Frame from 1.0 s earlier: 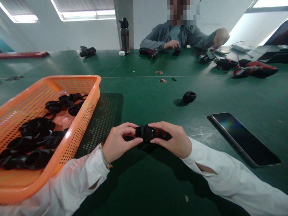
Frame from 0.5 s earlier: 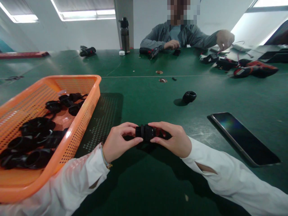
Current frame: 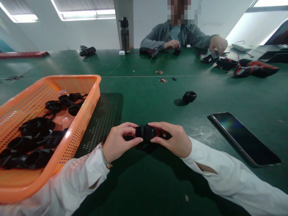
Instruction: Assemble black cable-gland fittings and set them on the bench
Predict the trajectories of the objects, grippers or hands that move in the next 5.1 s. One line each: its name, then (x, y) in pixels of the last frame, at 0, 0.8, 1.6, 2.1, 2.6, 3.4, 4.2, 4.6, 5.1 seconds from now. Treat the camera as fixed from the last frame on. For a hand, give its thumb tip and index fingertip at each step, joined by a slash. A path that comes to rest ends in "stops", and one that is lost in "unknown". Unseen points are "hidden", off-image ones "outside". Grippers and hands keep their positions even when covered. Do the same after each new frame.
left hand: (142, 139)/(140, 140) (142, 139)/(140, 140) (146, 143)/(145, 131) (146, 145)/(145, 132) (145, 143)/(145, 128) (147, 145)/(146, 132) (146, 144)/(145, 130) (148, 142)/(144, 125) (147, 140)/(145, 127)
right hand: (149, 137)/(146, 127) (149, 139)/(146, 126) (147, 145)/(145, 130) (147, 142)/(146, 134) (147, 141)/(143, 128) (147, 146)/(144, 133) (148, 139)/(144, 131) (149, 137)/(144, 126) (149, 138)/(142, 124)

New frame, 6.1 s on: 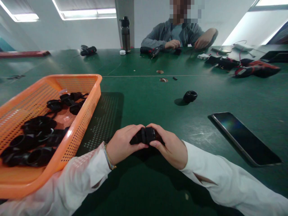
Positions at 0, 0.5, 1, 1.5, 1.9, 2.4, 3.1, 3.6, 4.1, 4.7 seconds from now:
black cable-gland fitting: (145, 136) (145, 133) (145, 131) (149, 131) (151, 128) (150, 130) (151, 129) (148, 127) (149, 128) (150, 126)
left hand: (148, 144)/(145, 129) (148, 141)/(146, 127) (149, 139)/(146, 128) (141, 118)/(144, 130) (142, 115)/(147, 124) (142, 116)/(146, 127) (141, 118)/(146, 128) (140, 115)/(146, 126) (141, 120)/(146, 126) (140, 117)/(145, 126)
right hand: (149, 139)/(144, 131) (150, 137)/(145, 128) (151, 138)/(145, 126) (149, 136)/(146, 125) (148, 132)/(148, 122) (145, 137)/(146, 124) (150, 134)/(148, 126) (149, 130)/(143, 120) (146, 135)/(144, 122) (150, 130)/(146, 123)

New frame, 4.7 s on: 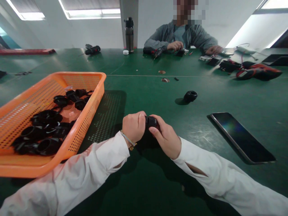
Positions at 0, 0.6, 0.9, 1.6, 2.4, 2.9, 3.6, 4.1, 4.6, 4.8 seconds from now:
left hand: (141, 114)/(146, 123) (154, 123)/(150, 123) (155, 125)/(151, 123) (155, 123)/(150, 119) (156, 127)/(152, 118) (160, 132)/(157, 112) (154, 125)/(153, 121) (154, 126)/(151, 125) (156, 128)/(152, 122) (153, 120)/(152, 118)
right hand: (150, 126)/(148, 120) (154, 126)/(150, 116) (154, 128)/(151, 118) (154, 126)/(151, 115) (154, 125)/(151, 116) (150, 127)/(152, 117) (153, 128)/(151, 117) (154, 126)/(151, 119) (155, 123)/(152, 120) (155, 124)/(152, 117)

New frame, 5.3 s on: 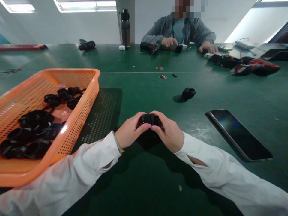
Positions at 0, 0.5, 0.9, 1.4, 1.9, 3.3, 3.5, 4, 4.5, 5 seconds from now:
left hand: (150, 124)/(149, 120) (153, 129)/(149, 118) (152, 122)/(149, 114) (153, 125)/(151, 117) (154, 128)/(152, 120) (155, 131)/(152, 116) (152, 124)/(151, 115) (153, 126)/(151, 117) (155, 131)/(151, 117) (147, 125)/(148, 108)

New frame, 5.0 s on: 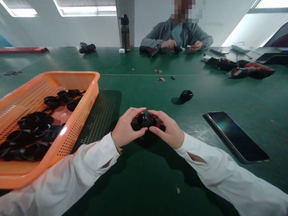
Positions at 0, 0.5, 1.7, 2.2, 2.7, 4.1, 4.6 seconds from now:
black cable-gland fitting: (146, 120) (159, 110) (180, 95) (180, 95) (178, 97) stops
black cable-gland fitting: hidden hidden hidden hidden hidden (74, 101) (67, 86)
left hand: (145, 127)/(147, 110) (141, 122)/(141, 105) (145, 133)/(154, 122) (150, 199)/(145, 176) (55, 91)/(63, 89) (80, 106)/(77, 106) (80, 92)/(71, 79)
right hand: (148, 127)/(146, 114) (154, 115)/(156, 106) (176, 96)/(179, 89) (178, 96)/(179, 87) (176, 98)/(173, 92) (176, 99)/(171, 95) (176, 99)/(171, 95)

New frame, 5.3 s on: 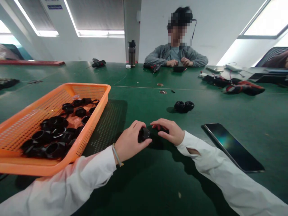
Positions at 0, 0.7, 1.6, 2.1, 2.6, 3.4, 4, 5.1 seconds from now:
black cable-gland fitting: (144, 134) (147, 130) (146, 132) (145, 130) (145, 128) (146, 130) stops
left hand: (149, 139)/(147, 131) (139, 136)/(143, 127) (141, 135)/(139, 140) (140, 130)/(140, 135) (142, 132)/(142, 137) (143, 136)/(142, 124) (142, 137)/(143, 124) (143, 138)/(144, 126)
right hand: (155, 133)/(149, 127) (154, 132)/(149, 122) (150, 138)/(147, 127) (151, 136)/(147, 126) (151, 134)/(150, 123) (151, 136)/(148, 124) stops

